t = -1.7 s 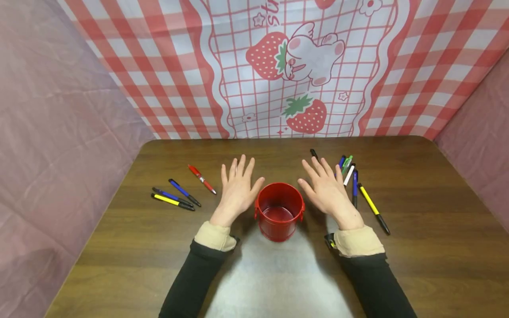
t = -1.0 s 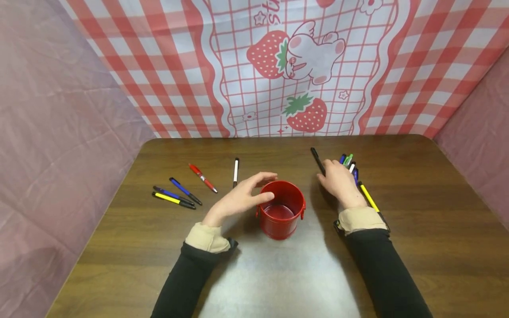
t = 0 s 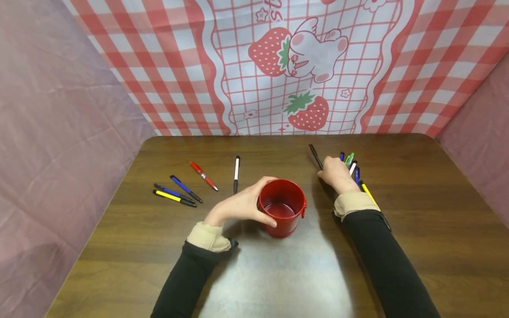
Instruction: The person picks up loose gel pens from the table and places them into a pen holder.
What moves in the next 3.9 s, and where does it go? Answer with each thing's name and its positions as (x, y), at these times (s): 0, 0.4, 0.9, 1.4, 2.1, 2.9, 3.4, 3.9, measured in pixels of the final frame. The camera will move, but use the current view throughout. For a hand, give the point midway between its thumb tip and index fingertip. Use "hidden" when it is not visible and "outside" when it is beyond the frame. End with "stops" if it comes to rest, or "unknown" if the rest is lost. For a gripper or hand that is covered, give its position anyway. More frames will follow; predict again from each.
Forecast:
black gel pen: (318, 160) (315, 154) (316, 151) (313, 149) (300, 167) (292, 184) (284, 197) (286, 198)
right hand: (328, 171) (322, 165) (319, 159) (313, 152) (304, 160) (295, 168) (287, 182) (289, 181)

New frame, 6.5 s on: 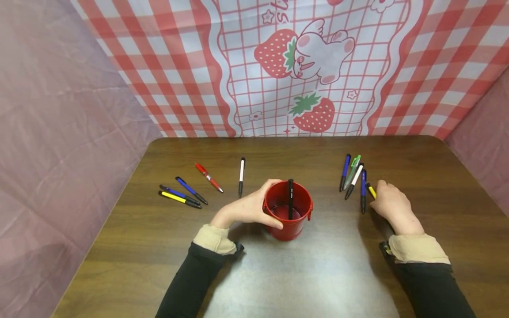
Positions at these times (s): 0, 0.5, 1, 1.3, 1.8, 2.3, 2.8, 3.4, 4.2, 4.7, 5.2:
yellow gel pen: (373, 193) (371, 195) (369, 195) (358, 188) (348, 187) (339, 176) (333, 170) (322, 178) (302, 196) (295, 200) (289, 202)
right hand: (380, 198) (378, 199) (373, 197) (364, 190) (350, 170) (348, 159) (347, 158) (333, 165) (311, 176) (303, 184) (296, 184)

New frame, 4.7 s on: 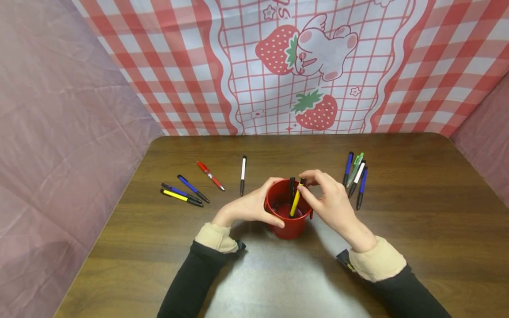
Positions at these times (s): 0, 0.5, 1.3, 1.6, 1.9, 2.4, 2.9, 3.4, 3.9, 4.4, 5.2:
blue gel pen: (362, 188) (362, 188) (362, 188) (362, 188) (362, 188) (358, 185) (360, 186) (361, 187) (361, 186) (361, 187) (367, 176)
right hand: (305, 182) (298, 183) (307, 173) (328, 164) (350, 161) (367, 172) (368, 176) (370, 176) (368, 178) (364, 186) (373, 170)

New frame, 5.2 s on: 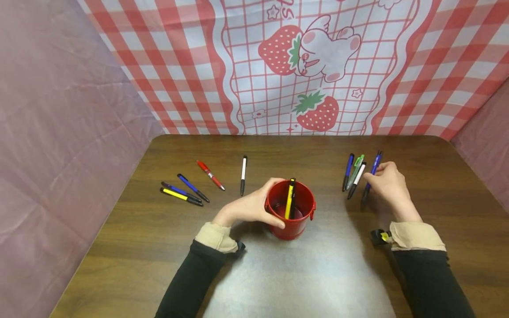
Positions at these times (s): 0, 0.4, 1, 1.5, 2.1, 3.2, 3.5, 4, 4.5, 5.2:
blue gel pen: (371, 178) (369, 167) (359, 161) (350, 165) (327, 169) (301, 191) (298, 195) stops
right hand: (374, 172) (377, 160) (365, 157) (358, 156) (335, 163) (306, 170) (302, 176) (299, 183) (299, 181) (352, 155)

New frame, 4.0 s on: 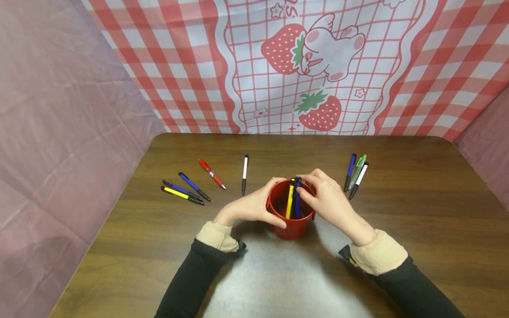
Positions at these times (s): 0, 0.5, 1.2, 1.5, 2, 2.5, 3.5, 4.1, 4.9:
right hand: (301, 183) (301, 181) (355, 156) (370, 157) (367, 172) (365, 178) unknown

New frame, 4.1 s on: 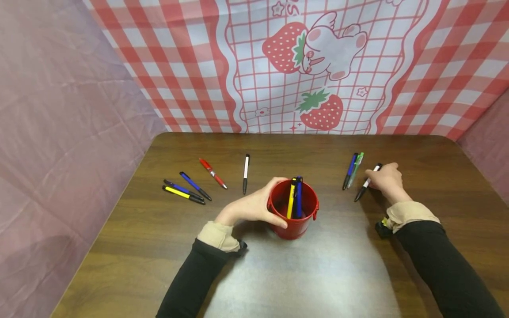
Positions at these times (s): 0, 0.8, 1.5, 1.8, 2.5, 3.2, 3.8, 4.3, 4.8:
white gel pen: (367, 182) (360, 175) (351, 163) (348, 163) (325, 173) (311, 187) (307, 193) (303, 197) (303, 197)
right hand: (382, 170) (369, 160) (362, 154) (363, 149) (335, 160) (320, 171) (312, 175) stops

